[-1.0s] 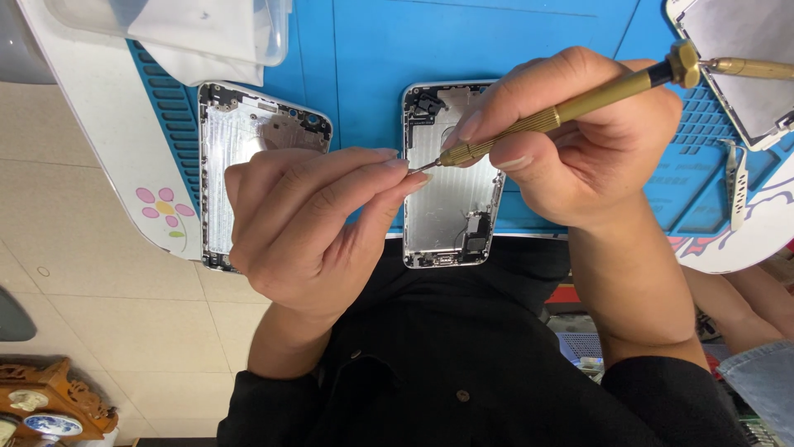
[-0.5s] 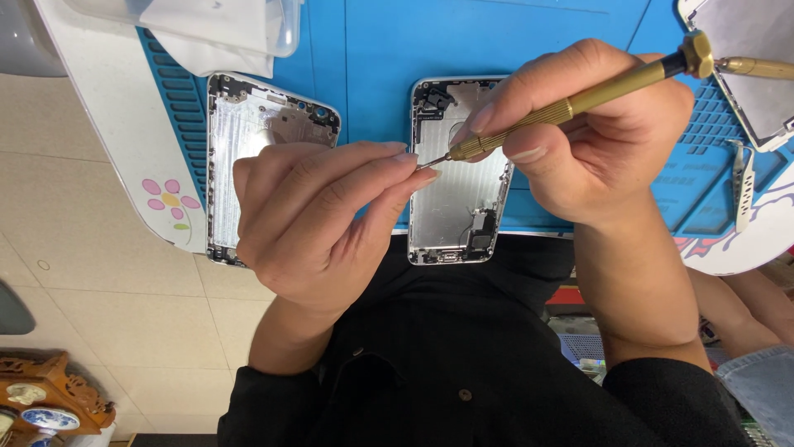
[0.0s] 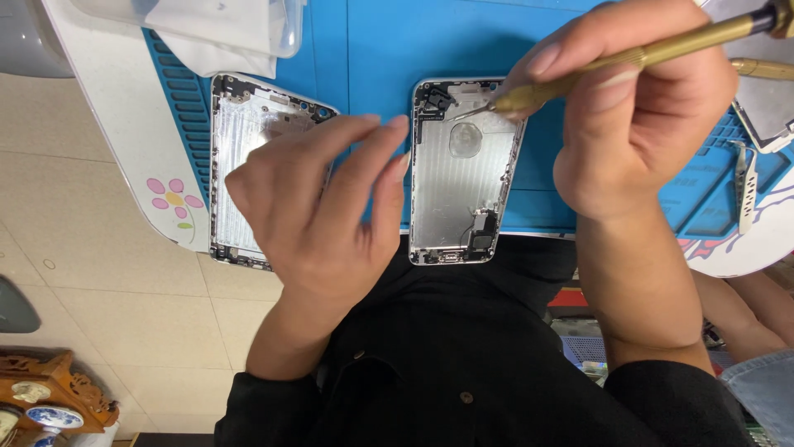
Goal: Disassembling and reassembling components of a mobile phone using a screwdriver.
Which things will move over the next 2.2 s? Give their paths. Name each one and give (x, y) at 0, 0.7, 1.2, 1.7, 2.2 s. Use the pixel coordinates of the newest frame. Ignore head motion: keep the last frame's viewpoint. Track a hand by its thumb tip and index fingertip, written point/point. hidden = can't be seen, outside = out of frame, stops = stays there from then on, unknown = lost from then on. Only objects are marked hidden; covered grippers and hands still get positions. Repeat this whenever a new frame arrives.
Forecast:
brass precision screwdriver: (633, 61) (622, 56) (629, 63) (588, 83) (578, 95)
left hand: (407, 159)/(385, 129) (451, 178)/(435, 119) (467, 200)/(438, 128) (475, 196)/(448, 123) (472, 198)/(448, 128)
right hand: (595, 80)/(558, 71) (615, 71)/(576, 60) (570, 64)/(566, 50) (499, 88)/(522, 75) (479, 124)/(521, 78)

